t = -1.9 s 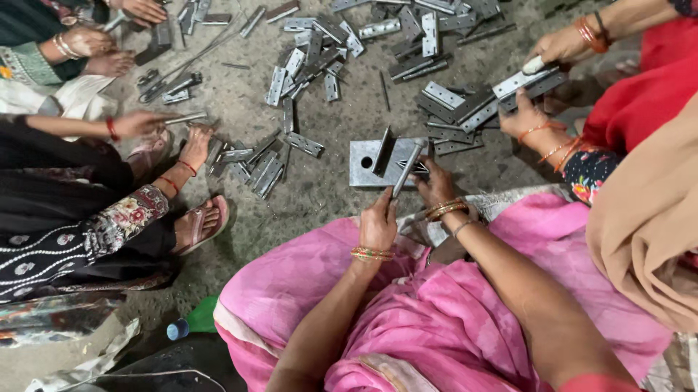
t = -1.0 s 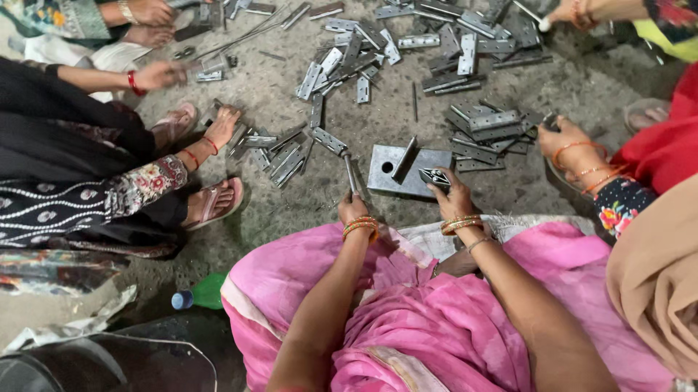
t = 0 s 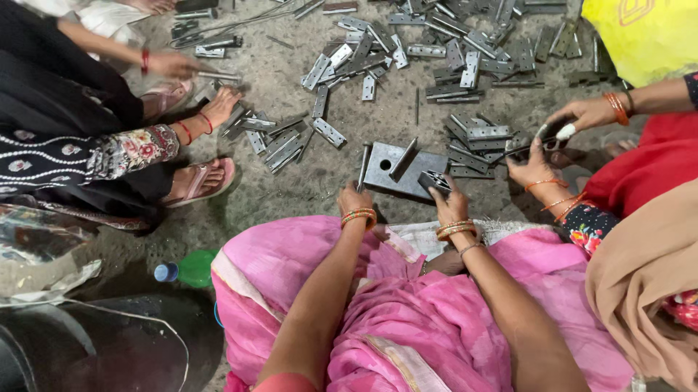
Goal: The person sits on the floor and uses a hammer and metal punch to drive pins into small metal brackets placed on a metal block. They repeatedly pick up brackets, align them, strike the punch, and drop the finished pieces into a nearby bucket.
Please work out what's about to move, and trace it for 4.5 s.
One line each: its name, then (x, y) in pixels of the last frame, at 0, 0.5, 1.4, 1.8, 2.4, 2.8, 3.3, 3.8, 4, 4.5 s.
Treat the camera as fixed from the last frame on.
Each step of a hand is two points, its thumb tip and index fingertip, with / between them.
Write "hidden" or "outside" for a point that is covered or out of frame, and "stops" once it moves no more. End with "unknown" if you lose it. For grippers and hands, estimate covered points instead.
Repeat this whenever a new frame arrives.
stack of metal hinges: (434, 183) (455, 177) (443, 184) (424, 198) (441, 225) (433, 221) (415, 218) (216, 236) outside hidden
left hand: (366, 188)/(357, 179) (366, 183)/(366, 178) (380, 186)/(377, 181) (428, 207)/(413, 193) (439, 251)/(417, 224) (437, 253)/(433, 224) (418, 250)/(413, 224) (247, 254)/(218, 233) (24, 338)/(23, 309) (225, 201)/(232, 197)
right hand: (426, 181)/(437, 165) (460, 166)/(457, 170) (438, 177)/(441, 183) (425, 198)/(429, 213) (436, 230)/(437, 224) (433, 236)/(434, 228) (476, 210)/(454, 203) (473, 196)/(444, 196) (475, 198)/(442, 197) (454, 216)/(437, 212)

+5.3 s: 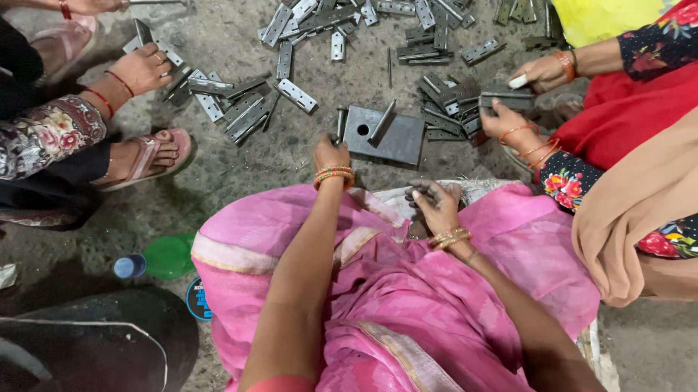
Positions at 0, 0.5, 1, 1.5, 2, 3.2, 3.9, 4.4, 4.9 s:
long steel bolt used as a hammer: (340, 127) (341, 135) (335, 130) (336, 129) (333, 123) (356, 27) (353, 65) (362, 102) (373, 107)
left hand: (344, 140)/(334, 139) (329, 157)/(326, 158) (341, 160)/(330, 160) (340, 156)/(331, 157) (338, 140)/(331, 145) (348, 78)/(340, 51) (341, 107)/(339, 93) (349, 129)/(349, 117) (357, 137)/(354, 128)
right hand: (414, 194)/(412, 183) (394, 132)/(388, 118) (387, 129)/(379, 119) (392, 113)/(395, 100) (395, 114)/(401, 105) (391, 114)/(394, 104) (392, 120)/(393, 112) stops

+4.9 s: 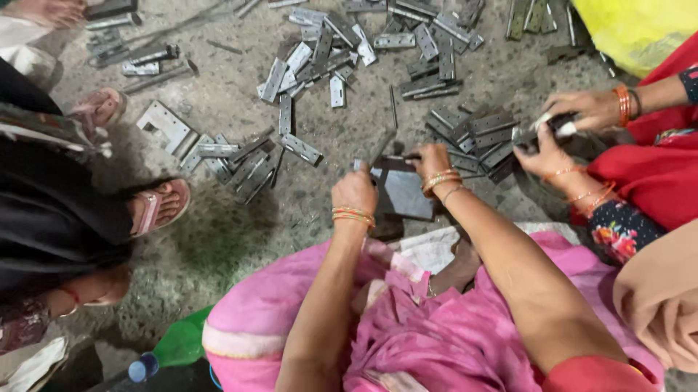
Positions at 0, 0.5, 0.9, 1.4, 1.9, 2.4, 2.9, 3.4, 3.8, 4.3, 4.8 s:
long steel bolt used as a hammer: (380, 150) (363, 145) (368, 155) (382, 177) (284, 192) (350, 140) (378, 177) (394, 178) (364, 150) (383, 177) (388, 176)
single folded metal hinge: (396, 162) (398, 169) (410, 181) (417, 184) (413, 183) (415, 182) (421, 184) stops
left hand: (366, 181)/(362, 172) (356, 171)/(352, 161) (365, 192)/(360, 192) (373, 198)/(365, 195) (339, 201)/(342, 186) (354, 179)/(356, 183) (371, 200)/(364, 204) (380, 193)/(374, 195) (366, 189)/(369, 192) (375, 196)/(369, 202) (382, 194)/(372, 197)
right hand: (408, 157)/(408, 148) (406, 168)/(407, 160) (409, 182)/(406, 175) (405, 179)/(406, 172) (406, 181)/(407, 174) (406, 179)/(408, 172) stops

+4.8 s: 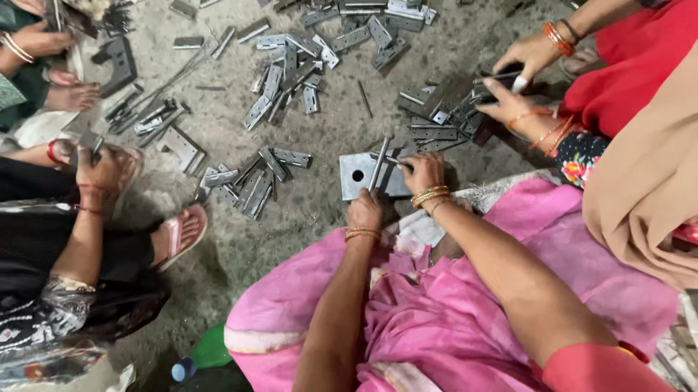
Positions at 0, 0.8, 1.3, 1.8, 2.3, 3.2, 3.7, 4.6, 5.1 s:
long steel bolt used as a hammer: (378, 166) (336, 156) (348, 157) (364, 171) (389, 170) (357, 155) (363, 172) (327, 185) (334, 193)
left hand: (376, 183)/(370, 189) (357, 183)/(361, 185) (358, 175)/(360, 184) (365, 182)/(363, 192) (386, 190)/(379, 202) (361, 181)/(361, 190) (363, 186)/(358, 200) (344, 202)/(341, 210) (368, 181)/(367, 156)
right hand: (396, 161)/(397, 154) (432, 142)/(433, 134) (440, 154)/(439, 144) (447, 179)/(442, 170) (439, 172)/(437, 161) (434, 177)/(432, 165) (427, 182)/(424, 170) (421, 182)/(419, 169) (416, 183)/(415, 170)

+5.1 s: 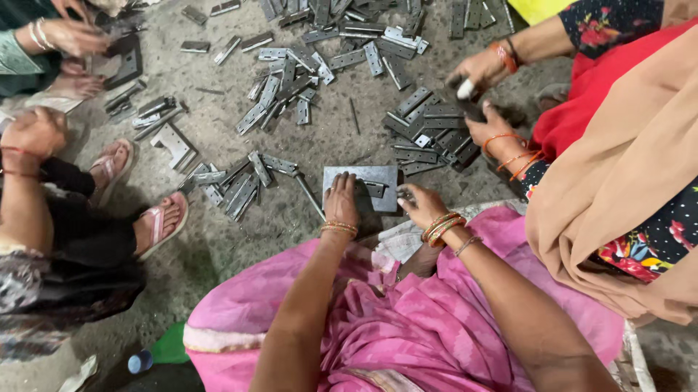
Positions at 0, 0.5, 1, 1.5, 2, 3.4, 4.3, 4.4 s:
single folded metal hinge: (369, 187) (350, 183) (326, 145) (357, 168) (401, 185) (389, 197) (381, 204) (381, 203)
left hand: (351, 194)/(352, 170) (351, 197)/(342, 189) (328, 159)/(324, 152) (356, 186)/(348, 183) (404, 206)/(402, 188) (395, 231)/(383, 203) (393, 216)/(385, 204) (395, 217)/(386, 203)
right hand: (397, 200)/(397, 188) (394, 205)/(394, 194) (395, 204)/(394, 192) (392, 203)/(394, 191) (401, 172)/(407, 172) (405, 199)/(404, 205) (395, 195)/(392, 197) (397, 195)/(394, 198)

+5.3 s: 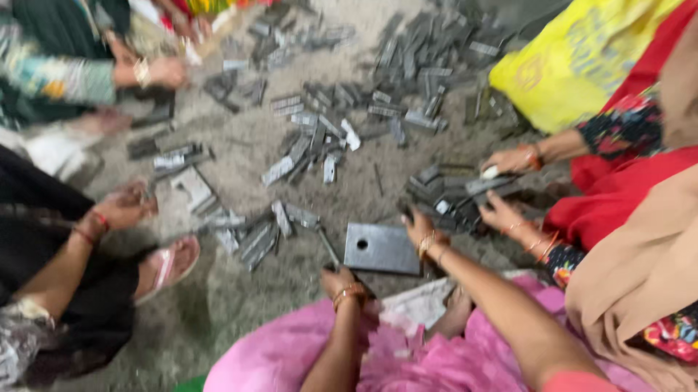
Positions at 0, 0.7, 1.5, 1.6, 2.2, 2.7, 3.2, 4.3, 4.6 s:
long steel bolt used as a hammer: (329, 249) (331, 250) (331, 246) (331, 244) (367, 220) (352, 141) (341, 140) (351, 228) (345, 223)
single folded metal hinge: (406, 212) (380, 216) (381, 217) (380, 220) (381, 223) (379, 227) (380, 229) (380, 238) (381, 240)
left hand: (341, 262)/(334, 263) (351, 276)/(335, 274) (347, 262)/(335, 266) (345, 257)/(338, 261) (359, 240)/(356, 232) (349, 203)/(336, 177) (333, 186)/(325, 166) (342, 264)/(337, 253) (341, 250)/(338, 236)
right hand: (394, 208)/(403, 192) (376, 224)/(369, 203) (379, 219)/(376, 208) (381, 219)/(379, 208) (379, 224)/(378, 215) (377, 223)/(380, 213) (381, 226)/(384, 221) (385, 231)/(385, 229) (386, 234)/(383, 226)

